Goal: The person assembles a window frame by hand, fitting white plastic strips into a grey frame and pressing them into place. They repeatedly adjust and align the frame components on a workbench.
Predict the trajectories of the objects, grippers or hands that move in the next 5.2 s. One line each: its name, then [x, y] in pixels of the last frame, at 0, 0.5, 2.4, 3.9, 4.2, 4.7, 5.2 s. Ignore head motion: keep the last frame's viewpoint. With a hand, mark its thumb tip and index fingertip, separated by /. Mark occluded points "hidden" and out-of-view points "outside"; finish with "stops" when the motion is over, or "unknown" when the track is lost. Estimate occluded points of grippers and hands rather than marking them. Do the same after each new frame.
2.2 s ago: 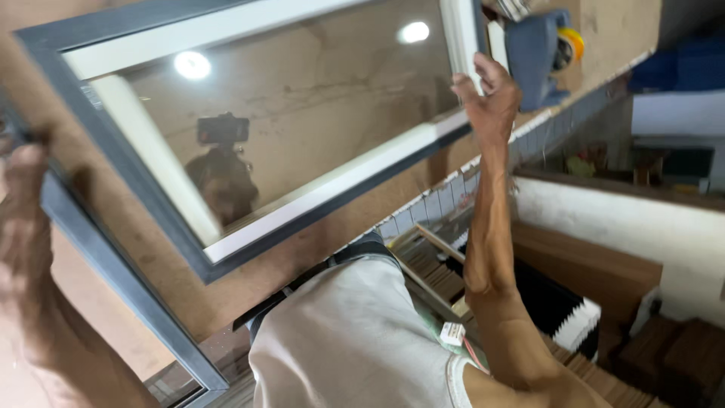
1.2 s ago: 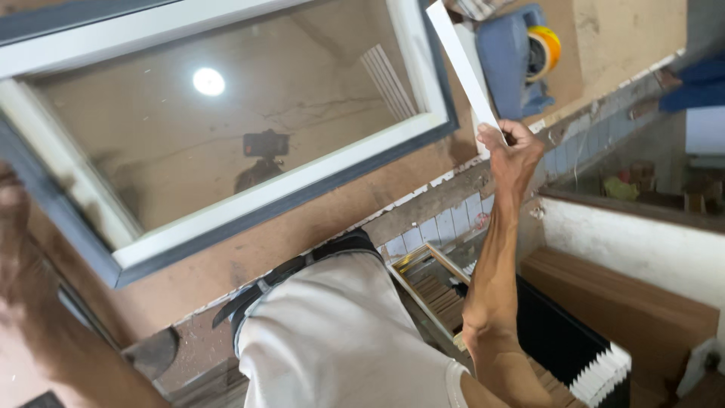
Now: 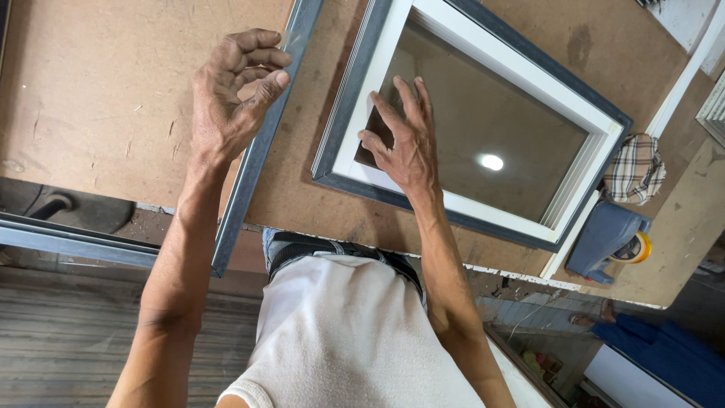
white plastic strip: [374, 82] [381, 72] [378, 71] [375, 63] [335, 133] stops
left hand: [291, 77]/[272, 38] [320, 67]/[310, 29] unknown
right hand: [360, 140]/[372, 98] [364, 136]/[377, 95] [380, 83]/[408, 28] [382, 79]/outside [453, 73]/[490, 23] [551, 214]/[567, 201] [639, 300]/[639, 295]

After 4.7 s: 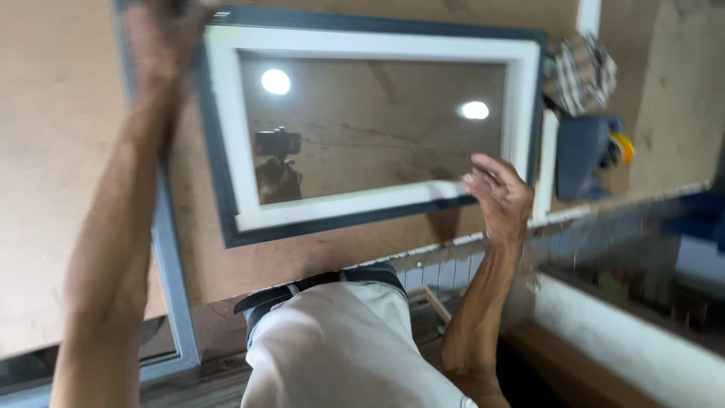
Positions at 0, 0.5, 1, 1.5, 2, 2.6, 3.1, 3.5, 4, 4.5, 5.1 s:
piece of clear tape: hidden hidden hidden [605, 203] [654, 220] [446, 263] [223, 341] [248, 299] [243, 285] [241, 285] [235, 287]
left hand: [214, 3]/outside [295, 214]/[285, 210] [451, 247]/[441, 244] [500, 242]/[490, 241] [538, 247]/[532, 237] [440, 269]/[433, 263] [219, 348]/[223, 341] [241, 305]/[246, 301] [241, 295]/[245, 294] [240, 297]/[243, 295] [205, 361]/[194, 344]
right hand: [468, 180]/[479, 159] [629, 196]/[628, 190] [617, 199]/[612, 192] [605, 209]/[605, 204] [681, 242]/[664, 225] [470, 276]/[440, 240] [273, 280]/[226, 273] [267, 280]/[211, 269] [266, 280]/[244, 280] [263, 283]/[243, 284] [264, 286]/[243, 288]

